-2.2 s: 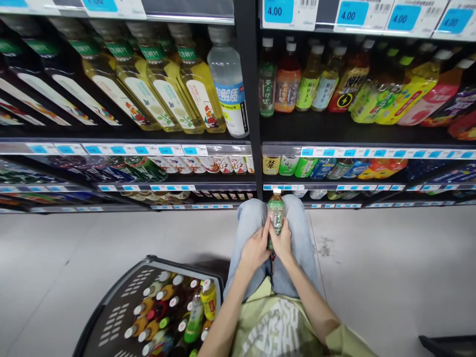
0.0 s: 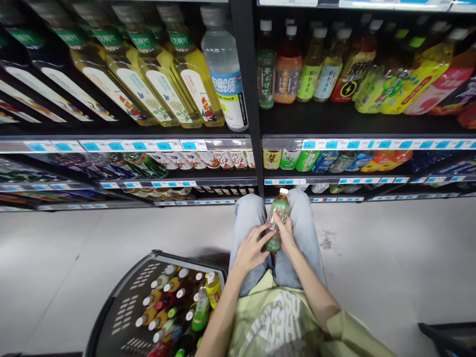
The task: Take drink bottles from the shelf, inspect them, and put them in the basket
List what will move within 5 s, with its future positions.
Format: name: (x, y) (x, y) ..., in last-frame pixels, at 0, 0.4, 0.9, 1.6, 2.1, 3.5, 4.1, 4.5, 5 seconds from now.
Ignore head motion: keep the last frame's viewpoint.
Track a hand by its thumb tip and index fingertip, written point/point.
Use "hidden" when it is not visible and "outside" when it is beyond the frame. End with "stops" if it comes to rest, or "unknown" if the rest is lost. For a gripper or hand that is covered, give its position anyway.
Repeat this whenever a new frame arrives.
left hand: (264, 248)/(275, 232) (264, 248)/(275, 232) (269, 250)/(275, 229) (267, 248)/(279, 234) (264, 248)/(276, 233) (278, 260)/(275, 239) (276, 258)/(270, 240) (276, 260)/(271, 239) (271, 257)/(273, 244)

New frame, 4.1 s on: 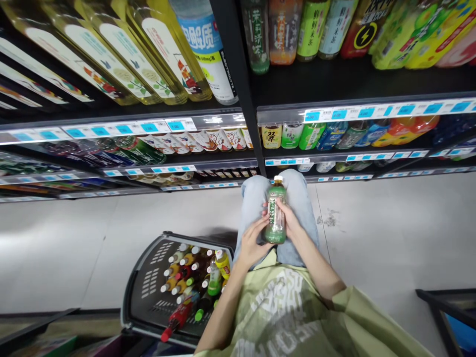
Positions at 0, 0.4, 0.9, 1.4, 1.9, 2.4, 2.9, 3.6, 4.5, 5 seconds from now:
small green-label tea bottle with white cap: (277, 211) (278, 212) (276, 211) (275, 212) (277, 212) (276, 213) (277, 213) (260, 252) (158, 285) (182, 271)
left hand: (276, 238)/(270, 221) (276, 240)/(271, 220) (271, 237)/(273, 225) (273, 238)/(275, 224) (272, 238)/(278, 229) (273, 239)/(276, 225) (276, 245)/(273, 227) (240, 238)/(235, 245) (163, 268)/(158, 278) (184, 258)/(182, 260)
right hand: (274, 199)/(267, 205) (283, 194)/(271, 203) (269, 205)/(269, 201) (264, 212)/(269, 202) (277, 194)/(270, 205) (270, 202)/(270, 205) (272, 201)/(270, 206) (256, 266)/(247, 240) (251, 244)/(250, 241) (249, 243)/(252, 240)

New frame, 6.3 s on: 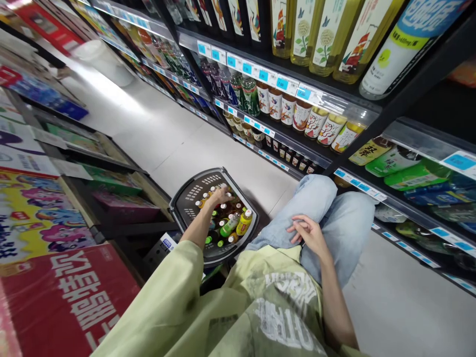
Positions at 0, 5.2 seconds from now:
right hand: (293, 222)/(290, 221) outside

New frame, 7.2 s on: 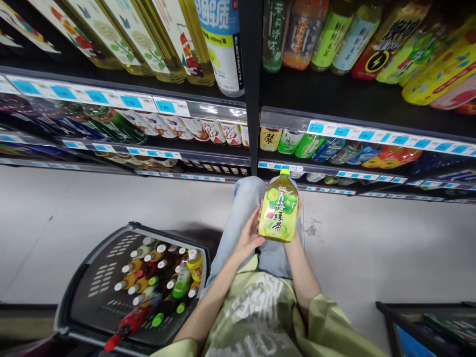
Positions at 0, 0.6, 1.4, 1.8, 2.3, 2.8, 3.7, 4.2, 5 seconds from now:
large green plum tea bottle with lime cap: (280, 207) (281, 210) (279, 215) (283, 212) (279, 202) (274, 210) (268, 207) (268, 206) (273, 211)
left hand: (263, 239)/(261, 208) (265, 246)/(261, 209) (274, 245)/(279, 209) (271, 239)/(280, 232) (273, 225)/(277, 212) (279, 234)/(256, 211) (273, 231)/(251, 213) (273, 230)/(250, 213) (277, 238)/(252, 216)

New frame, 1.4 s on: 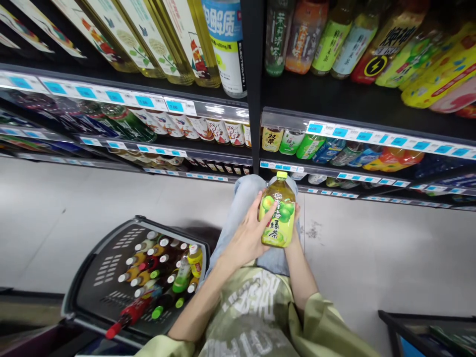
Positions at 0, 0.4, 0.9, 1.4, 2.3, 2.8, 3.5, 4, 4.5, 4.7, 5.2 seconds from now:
large green plum tea bottle with lime cap: (277, 211) (281, 208) (278, 198) (273, 207) (267, 204) (267, 203) (272, 208) (272, 208) (271, 207) (272, 208) (280, 218)
left hand: (271, 240)/(276, 204) (269, 234)/(277, 227) (271, 222)/(275, 208) (277, 230)/(255, 208) (272, 227)/(251, 210) (271, 227)/(250, 210) (276, 235)/(252, 212) (276, 237)/(254, 212) (272, 234)/(255, 211) (270, 235)/(256, 211) (269, 250)/(273, 217)
right hand: (291, 202)/(271, 198) (296, 199)/(271, 197) (297, 191)/(270, 186) (292, 194)/(276, 188) (286, 189)/(276, 186) (286, 189)/(275, 187) (290, 191)/(282, 192) (289, 193)/(278, 193) (290, 189)/(273, 190) (292, 189)/(271, 188) (297, 191)/(277, 191)

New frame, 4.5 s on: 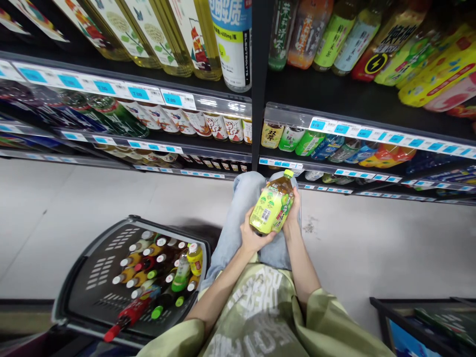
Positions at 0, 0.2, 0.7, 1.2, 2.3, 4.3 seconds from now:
large green plum tea bottle with lime cap: (273, 203) (274, 205) (283, 214) (277, 208) (275, 207) (270, 208)
left hand: (275, 230)/(257, 208) (274, 231)/(258, 207) (274, 245)/(275, 213) (270, 239)/(272, 221) (271, 239)/(260, 207) unknown
right hand: (292, 186)/(275, 186) (294, 185)/(273, 185) (299, 187)/(279, 187) (288, 181)/(274, 185) (288, 183)/(273, 184) (279, 184)/(264, 188)

